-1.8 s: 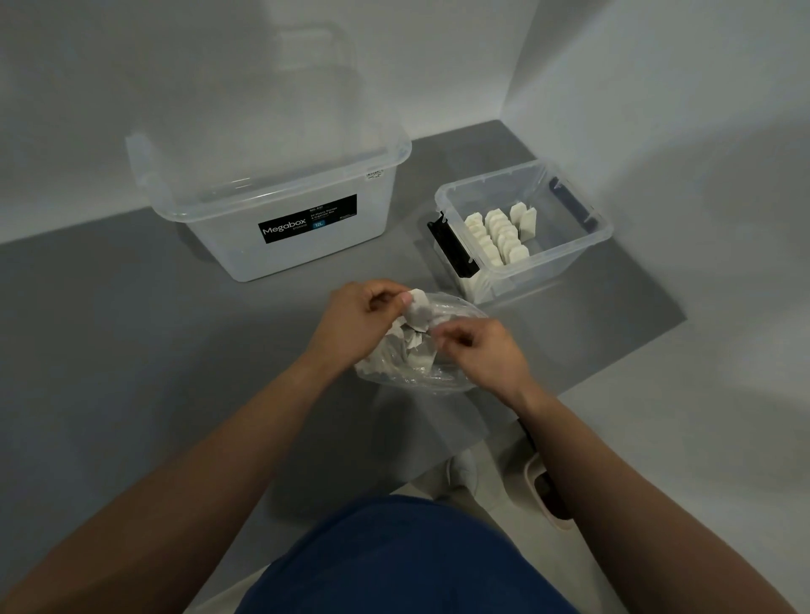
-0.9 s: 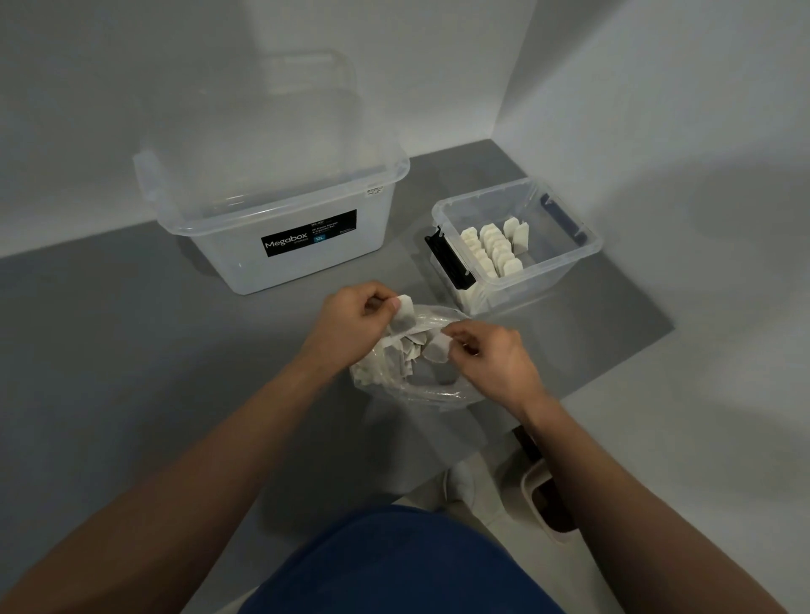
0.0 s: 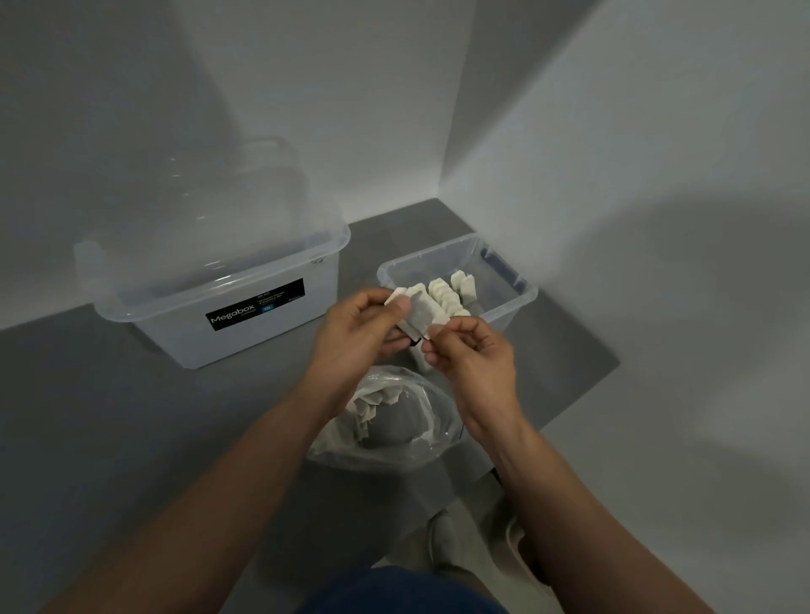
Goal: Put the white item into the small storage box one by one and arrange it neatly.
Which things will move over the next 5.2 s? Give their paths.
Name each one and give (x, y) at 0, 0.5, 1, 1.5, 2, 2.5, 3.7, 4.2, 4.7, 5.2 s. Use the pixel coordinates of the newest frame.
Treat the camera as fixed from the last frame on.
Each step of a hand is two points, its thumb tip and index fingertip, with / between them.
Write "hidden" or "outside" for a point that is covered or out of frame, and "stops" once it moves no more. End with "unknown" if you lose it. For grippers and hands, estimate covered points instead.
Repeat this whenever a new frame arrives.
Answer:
clear plastic bag of tea bags: (386, 420) (386, 420) (386, 420) (386, 420) (386, 420) (386, 420) (378, 410) (360, 403) (345, 398) (347, 404)
white tea bag: (402, 305) (447, 283) (437, 266) (445, 271) (479, 282) (475, 296) stops
white tea bag: (425, 314) (461, 287) (485, 263) (480, 285) (488, 275) hidden hidden hidden hidden hidden
left hand: (400, 302)/(406, 302) (449, 278)/(454, 271) (430, 263)/(436, 261) (440, 273)/(439, 267) (473, 282)/(471, 278) (469, 294)/(466, 291) (366, 428)/(370, 421) (321, 420)/(329, 366) (296, 415)/(317, 393) (296, 412)/(312, 378)
right hand: (433, 331)/(438, 331) (466, 276)/(455, 266) (494, 250)/(485, 254) (477, 266)/(478, 273) (512, 258)/(507, 251) (515, 259)/(505, 255) (394, 422)/(386, 422) (381, 416)/(371, 385) (340, 429)/(330, 392) (354, 428)/(332, 401)

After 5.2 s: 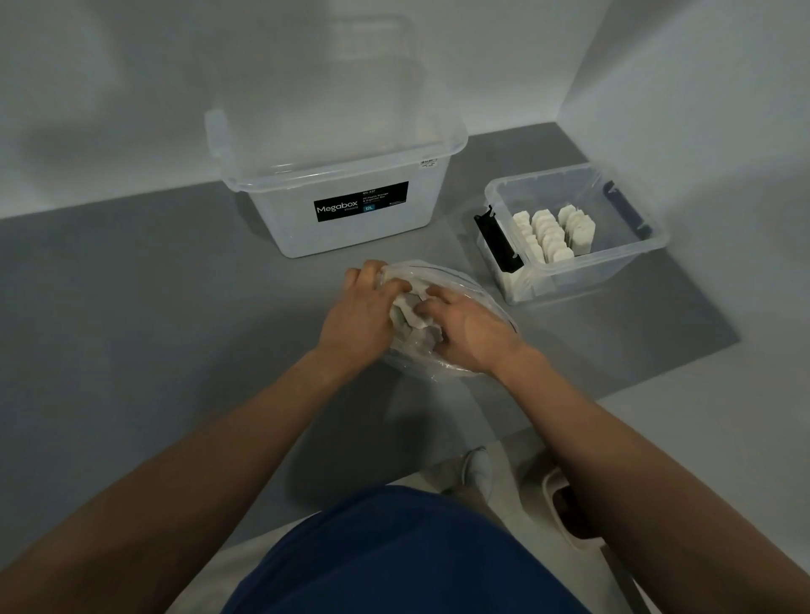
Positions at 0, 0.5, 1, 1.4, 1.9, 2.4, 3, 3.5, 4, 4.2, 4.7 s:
clear plastic bag of tea bags: (430, 319) (436, 331) (434, 329) (442, 336) stops
white tea bag: hidden hidden (415, 305) (407, 254) (433, 236) (492, 214) (565, 193) (557, 197) (566, 204) (583, 207) (599, 233)
white tea bag: hidden hidden (438, 318) (461, 262) (468, 247) (547, 204) (640, 182) (608, 238) (619, 228) (619, 228) hidden
left hand: (385, 314)/(404, 285) (408, 331)/(411, 313) (413, 295)/(412, 291) (403, 245)/(402, 255) (441, 252)/(442, 236) (495, 222)/(507, 210) (576, 190)/(580, 188) (572, 192)/(567, 192) (583, 204)/(571, 203) (589, 211)/(581, 206) (585, 254)/(565, 244)
right hand: (435, 342)/(417, 312) (427, 362)/(416, 339) (450, 321)/(442, 303) (478, 273)/(482, 250) (454, 272)/(465, 263) (555, 211)/(556, 205) (643, 169)/(634, 169) (610, 214)/(605, 218) (602, 194)/(589, 189) (609, 183)/(590, 167) (619, 211)/(611, 218)

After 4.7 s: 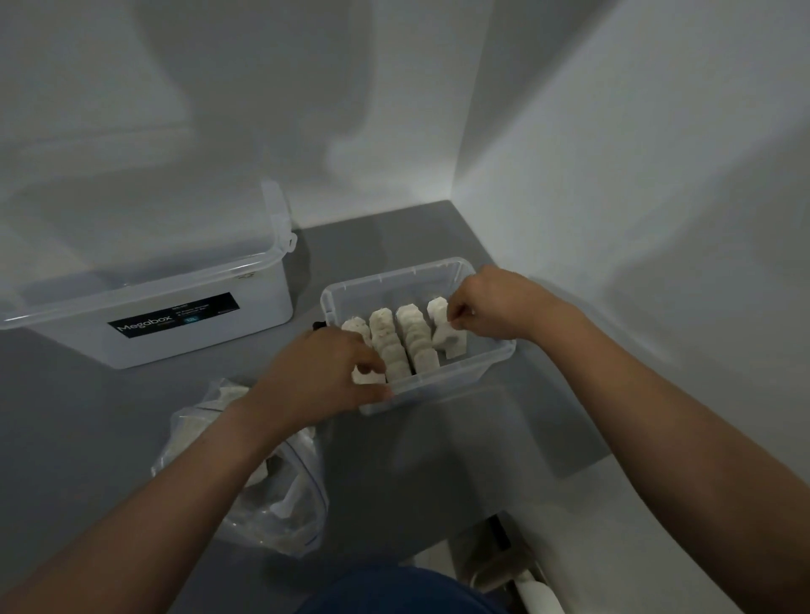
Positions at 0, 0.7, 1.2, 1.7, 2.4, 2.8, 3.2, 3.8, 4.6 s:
clear plastic bag of tea bags: (259, 471) (259, 471) (259, 471) (257, 450) (272, 451) stops
white tea bag: hidden hidden hidden (247, 455) (226, 438) (208, 424) (202, 431) (199, 429) (191, 430)
left hand: (397, 383)/(388, 364) (377, 392)/(378, 367) (222, 464)/(205, 460) (211, 461)/(225, 430) (221, 457)/(229, 414) (201, 440)/(207, 429) (201, 449)/(208, 432) (174, 411)/(178, 408) (164, 427)/(177, 412)
right hand: (461, 318)/(456, 323) (463, 315)/(451, 306) (264, 461)/(247, 453) (259, 462)/(285, 459) (251, 445)/(245, 442) (229, 440)/(227, 432) (220, 432)/(220, 424) (226, 440)/(223, 435) (231, 459)/(239, 420)

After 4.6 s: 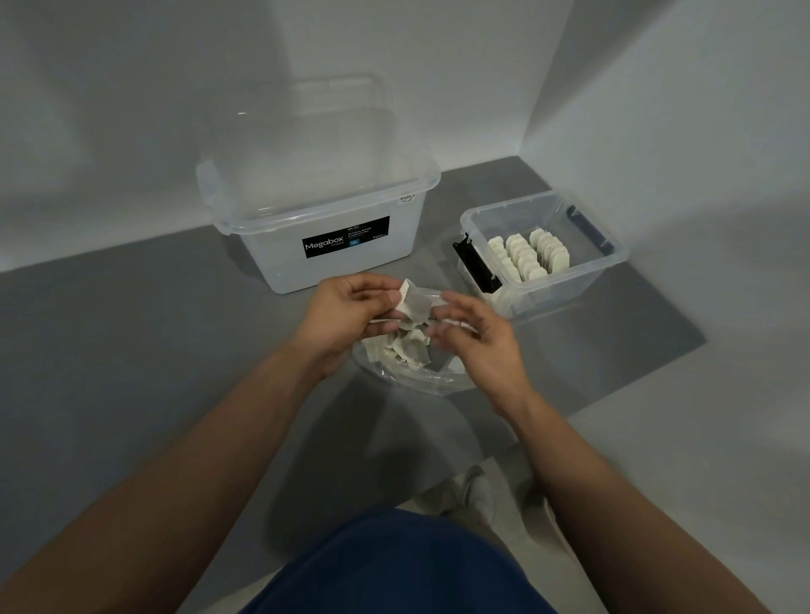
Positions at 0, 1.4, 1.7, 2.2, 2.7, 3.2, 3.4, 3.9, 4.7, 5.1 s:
white tea bag: (415, 303) (428, 329) (462, 286) (526, 238) (537, 233) (546, 237) (548, 241) (556, 251) (566, 267) (564, 268)
white tea bag: hidden (466, 331) (457, 312) (595, 214) (588, 250) (590, 255) (586, 257) (592, 251) hidden hidden
left hand: (396, 299)/(401, 291) (417, 313)/(425, 316) (467, 274)/(476, 267) (520, 224)/(527, 217) (528, 218)/(537, 214) (537, 225)/(545, 221) (541, 228)/(549, 224) (550, 237)/(554, 236) (569, 256)/(563, 260) (482, 249)/(482, 236)
right hand: (440, 328)/(441, 300) (478, 331)/(471, 329) (474, 313)/(465, 307) (596, 227)/(590, 223) (575, 243)/(576, 252) (576, 240)/(570, 237) (571, 246)/(561, 240) (593, 209)/(586, 201) (601, 220)/(591, 205) (582, 222)/(580, 205)

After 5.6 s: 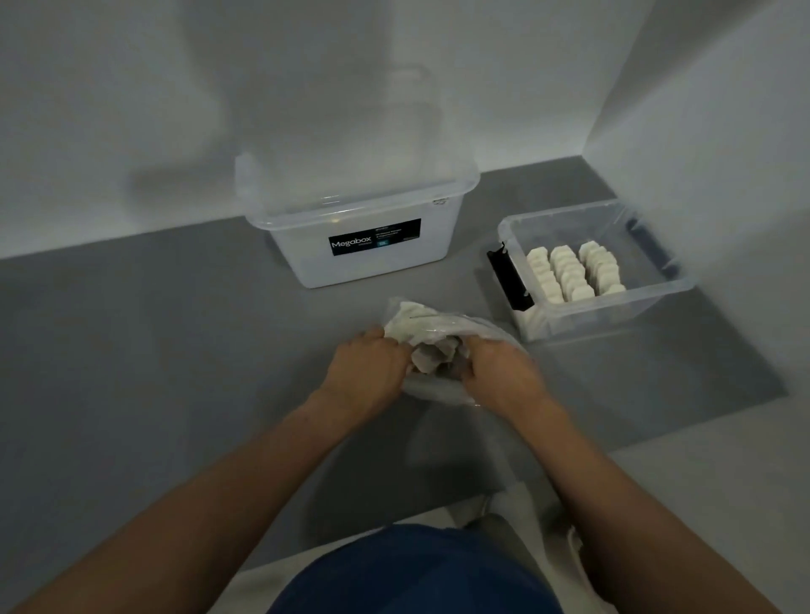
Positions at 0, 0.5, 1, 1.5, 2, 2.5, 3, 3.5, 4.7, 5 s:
clear plastic bag of tea bags: (443, 354) (430, 343) (436, 346) (432, 348) (441, 353) stops
white tea bag: hidden hidden hidden (426, 344) (431, 316) (428, 306) (453, 300) (602, 237) (613, 288) (634, 286)
white tea bag: hidden hidden hidden hidden (419, 287) (413, 268) (428, 261) (497, 271) (575, 244) (583, 245)
white tea bag: hidden hidden hidden hidden hidden hidden hidden (481, 261) (545, 241) (555, 240)
left hand: (400, 360)/(400, 356) (398, 363)/(406, 304) (408, 371)/(411, 302) (405, 359)/(403, 296) (419, 322)/(389, 262) (420, 288)/(422, 273) (420, 255)/(433, 259) (481, 262)/(484, 254) (548, 241)/(546, 242) (562, 245)/(554, 240)
right hand: (466, 362)/(462, 345) (439, 350)/(438, 316) (425, 323)/(428, 319) (441, 342)/(442, 346) (448, 303)/(441, 301) (433, 298)/(446, 252) (465, 293)/(465, 250) (613, 251)/(609, 226) (616, 279)/(601, 276) (605, 245)/(588, 249)

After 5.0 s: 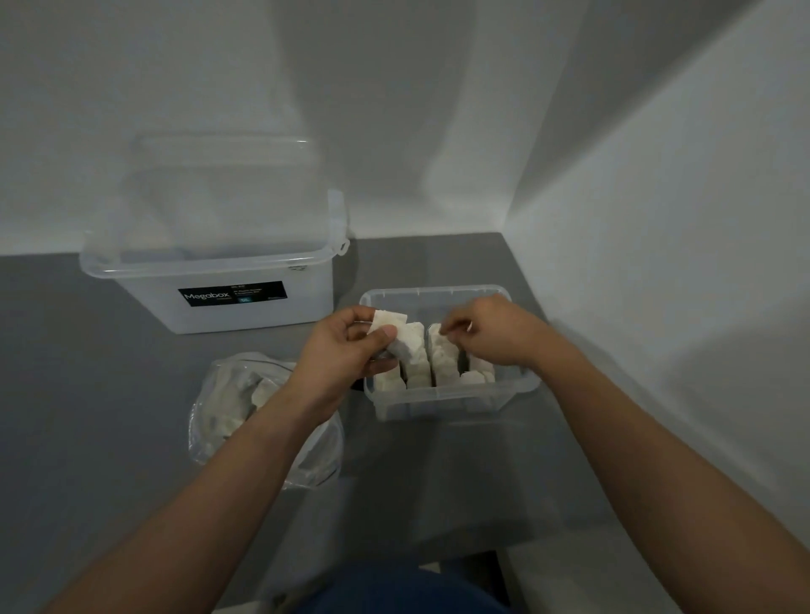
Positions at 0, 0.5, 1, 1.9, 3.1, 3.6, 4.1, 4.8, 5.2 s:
white tea bag: (395, 335) (417, 317) (412, 318) (443, 348) (448, 383) (448, 383) (448, 383) hidden hidden
white tea bag: (387, 324) (400, 319) (402, 324) (384, 327) (408, 295) (408, 312) (406, 323) (389, 336) hidden
left hand: (391, 330)/(389, 323) (410, 328)/(404, 312) (420, 336)/(412, 315) (385, 342)/(384, 327) (411, 310)/(395, 270) (405, 336)/(406, 324) (397, 386)/(374, 315) (394, 377)/(372, 315) (242, 388)/(230, 375)
right hand: (456, 331)/(443, 333) (440, 314)/(435, 305) (431, 306)/(428, 296) (451, 330)/(445, 331) (425, 310)/(426, 306) (423, 307)/(420, 283) (419, 308)/(414, 306) (388, 317)/(400, 320) (345, 328)/(344, 322)

